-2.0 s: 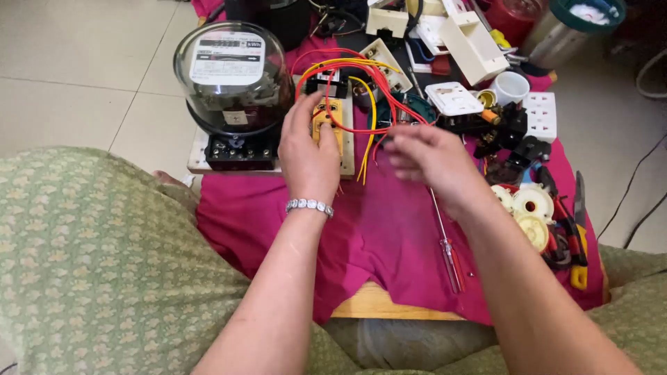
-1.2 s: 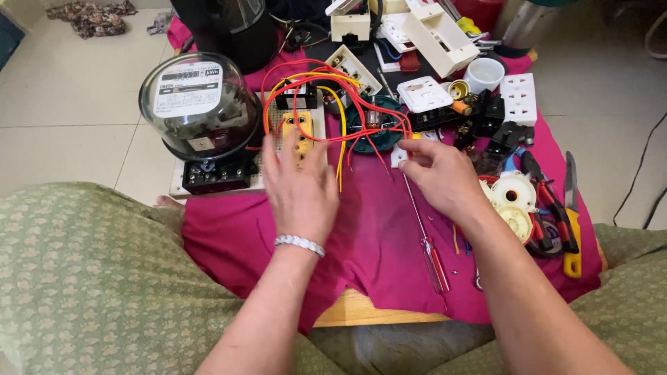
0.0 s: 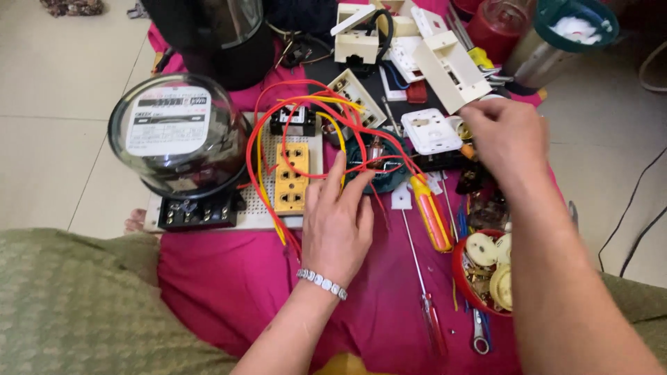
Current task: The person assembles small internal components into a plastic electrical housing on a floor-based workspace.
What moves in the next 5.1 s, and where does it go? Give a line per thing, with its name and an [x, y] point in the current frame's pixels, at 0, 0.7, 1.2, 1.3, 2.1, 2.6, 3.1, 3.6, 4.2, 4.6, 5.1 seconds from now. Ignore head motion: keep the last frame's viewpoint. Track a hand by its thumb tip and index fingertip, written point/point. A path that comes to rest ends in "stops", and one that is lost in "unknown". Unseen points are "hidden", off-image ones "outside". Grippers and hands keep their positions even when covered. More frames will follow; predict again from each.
white cotton wad: hidden hidden [559, 221] [577, 217] [562, 259] [558, 265] [425, 310] [500, 318] [493, 270] [441, 282] [413, 273]
red bowl of small parts: [490, 271] [490, 271] [490, 271] [490, 271] [507, 297] [461, 288] [377, 312] [370, 339] [387, 350] outside outside
small white plastic gear: [480, 249] [480, 249] [480, 249] [480, 249] [480, 249] [480, 249] [480, 249] [480, 249] [480, 249] [480, 249] [368, 236]
long red-handled screwdriver: [425, 297] [425, 297] [425, 297] [425, 297] [425, 297] [425, 297] [434, 302] [513, 310] [485, 300] hidden hidden
left hand: [362, 203]/[369, 172] [380, 227]/[392, 205] [391, 252]/[405, 229] [398, 257]/[411, 235] [470, 292]/[457, 284] [411, 280]/[403, 269] [340, 299]/[331, 276] [332, 295]/[330, 284] [353, 287]/[345, 279] [369, 285]/[344, 245] [383, 290]/[365, 247]
right hand: [469, 113]/[471, 112] [541, 204]/[550, 203] [577, 216]/[571, 216] [598, 216]/[595, 211] [573, 263]/[565, 254] [567, 264]/[549, 252] [425, 316]/[442, 301] [511, 321]/[512, 322] [488, 274]/[487, 274] [437, 281]/[437, 264] [414, 289]/[420, 259]

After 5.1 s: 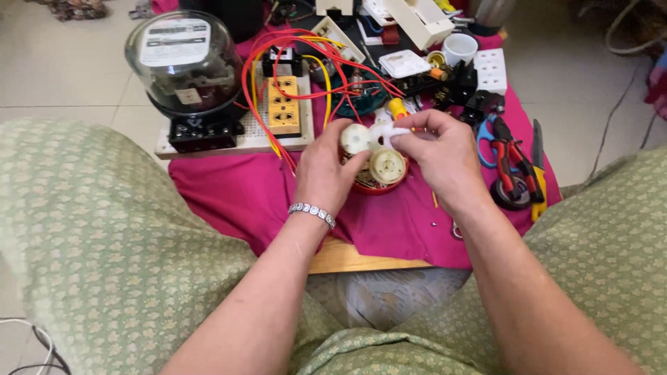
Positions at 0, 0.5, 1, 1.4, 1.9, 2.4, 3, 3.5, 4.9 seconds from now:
white cotton wad: [390, 132] [367, 142] [375, 139] [369, 134] [373, 136] [360, 135] [362, 136] [357, 145] [370, 150]
small white plastic gear: [355, 139] [347, 153] [351, 155] [355, 152] [357, 160] [350, 158] [362, 162] [343, 145] [351, 159]
left hand: [367, 158]/[350, 124] [375, 168]/[355, 128] [378, 166]/[357, 126] [372, 147]/[362, 138] [353, 135]/[361, 141] [348, 134]/[357, 145] [362, 143]/[366, 150] [353, 139]/[347, 131] [369, 160]/[355, 133]
right hand: [391, 143]/[395, 121] [373, 151]/[373, 145] [376, 145]/[374, 140] [372, 145]/[371, 139] [378, 140]/[376, 135] [361, 148]/[364, 142] [366, 143]/[363, 134] [365, 155]/[356, 137] [372, 163]/[370, 150]

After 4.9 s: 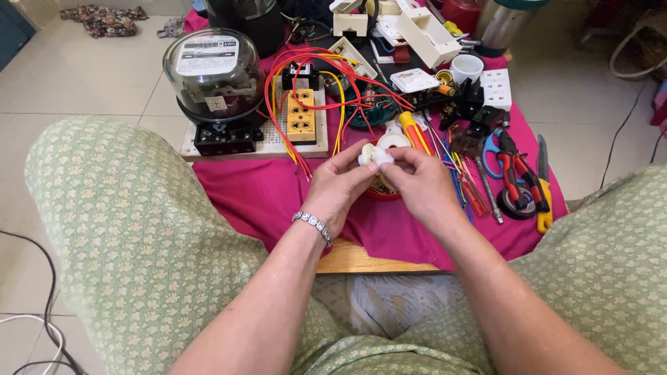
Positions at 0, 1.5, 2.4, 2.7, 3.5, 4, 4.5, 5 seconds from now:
small white plastic gear: [369, 156] [377, 156] [377, 167] [368, 174] [370, 173] [367, 168] [365, 164] [382, 166]
left hand: [381, 166]/[368, 142] [381, 161]/[373, 155] [373, 166]/[371, 158] [369, 165]/[365, 162] [381, 172]/[372, 168] [359, 152]/[360, 156] [363, 153]/[357, 151] [392, 178]/[375, 154]
right hand: [383, 169]/[382, 158] [387, 153]/[382, 147] [392, 150]/[389, 150] [378, 170]/[374, 156] [381, 174]/[379, 169] [373, 162]/[376, 153] [376, 167]/[374, 159] [388, 159]/[388, 155]

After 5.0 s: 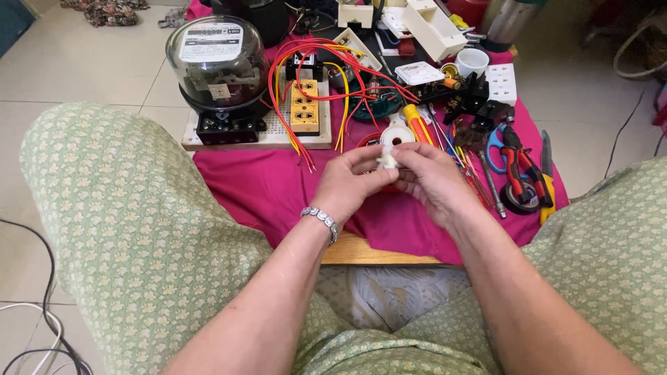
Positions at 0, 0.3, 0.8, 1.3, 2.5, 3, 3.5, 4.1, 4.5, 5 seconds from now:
white cotton wad: [392, 156] [383, 151] [392, 160] [378, 160] [382, 154] [397, 159] [391, 160] [391, 174] stops
small white plastic gear: [386, 160] [378, 151] [384, 155] [369, 152] [378, 155] [390, 160] [379, 158] stops
left hand: [395, 172]/[378, 148] [390, 164]/[370, 142] [392, 159]/[381, 137] [368, 144]/[360, 139] [386, 163]/[370, 147] [393, 176]/[383, 148] [382, 156]/[370, 147] [386, 163]/[369, 140] [389, 159]/[376, 149] [390, 160]/[376, 154]
right hand: [392, 153]/[392, 149] [391, 154]/[388, 148] [392, 157]/[391, 164] [381, 163]/[381, 161] [386, 154]/[383, 145] [404, 148]/[402, 146] [393, 146]/[389, 147] [386, 157]/[385, 156] [388, 153]/[386, 149] [388, 151]/[385, 151]

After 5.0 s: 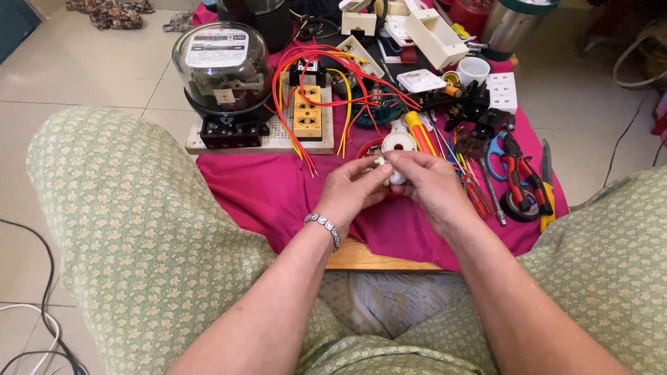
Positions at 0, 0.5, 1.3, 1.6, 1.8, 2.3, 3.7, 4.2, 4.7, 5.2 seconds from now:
white cotton wad: [396, 177] [392, 176] [397, 157] [400, 153] [398, 162] hidden [389, 166] [397, 155] [377, 171] [398, 147]
left hand: [392, 165]/[378, 159] [391, 168]/[374, 159] [394, 162]/[384, 150] [395, 166]/[381, 154] [398, 180]/[386, 149] [395, 167]/[381, 158] [384, 168]/[380, 163] [378, 153]/[379, 150] [373, 151]/[375, 151] [382, 157]/[384, 166]
right hand: [390, 157]/[387, 157] [390, 160]/[386, 152] [389, 161]/[389, 160] [395, 159]/[391, 157] [395, 162]/[390, 168] [394, 159]/[393, 168] [391, 162]/[396, 155] [394, 160]/[390, 156] [377, 170]/[379, 164] [395, 153]/[398, 143]

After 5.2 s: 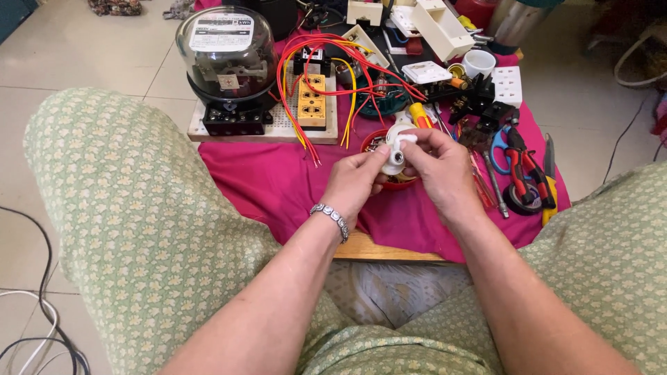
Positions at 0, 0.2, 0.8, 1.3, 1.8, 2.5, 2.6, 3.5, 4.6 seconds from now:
white cotton wad: [404, 141] [402, 139] [386, 149] [387, 152] [386, 155] [384, 161] [385, 159] [374, 167] [386, 156]
small white plastic gear: [394, 159] [393, 157] [389, 163] [380, 170] [373, 155] stops
left hand: [388, 150]/[388, 159] [388, 148]/[388, 151] [384, 155]/[378, 144] [380, 155]/[375, 151] [369, 146]/[364, 138] [368, 142]/[366, 145] [370, 148]/[369, 151] [363, 141]/[360, 140] [364, 147]/[364, 141]
right hand: [401, 146]/[404, 136] [403, 145]/[402, 138] [401, 160]/[391, 142] [394, 166]/[389, 146] [386, 164]/[388, 159] [386, 166]/[386, 156] [387, 165]/[387, 155] [378, 171]/[379, 163] [390, 162]/[392, 158]

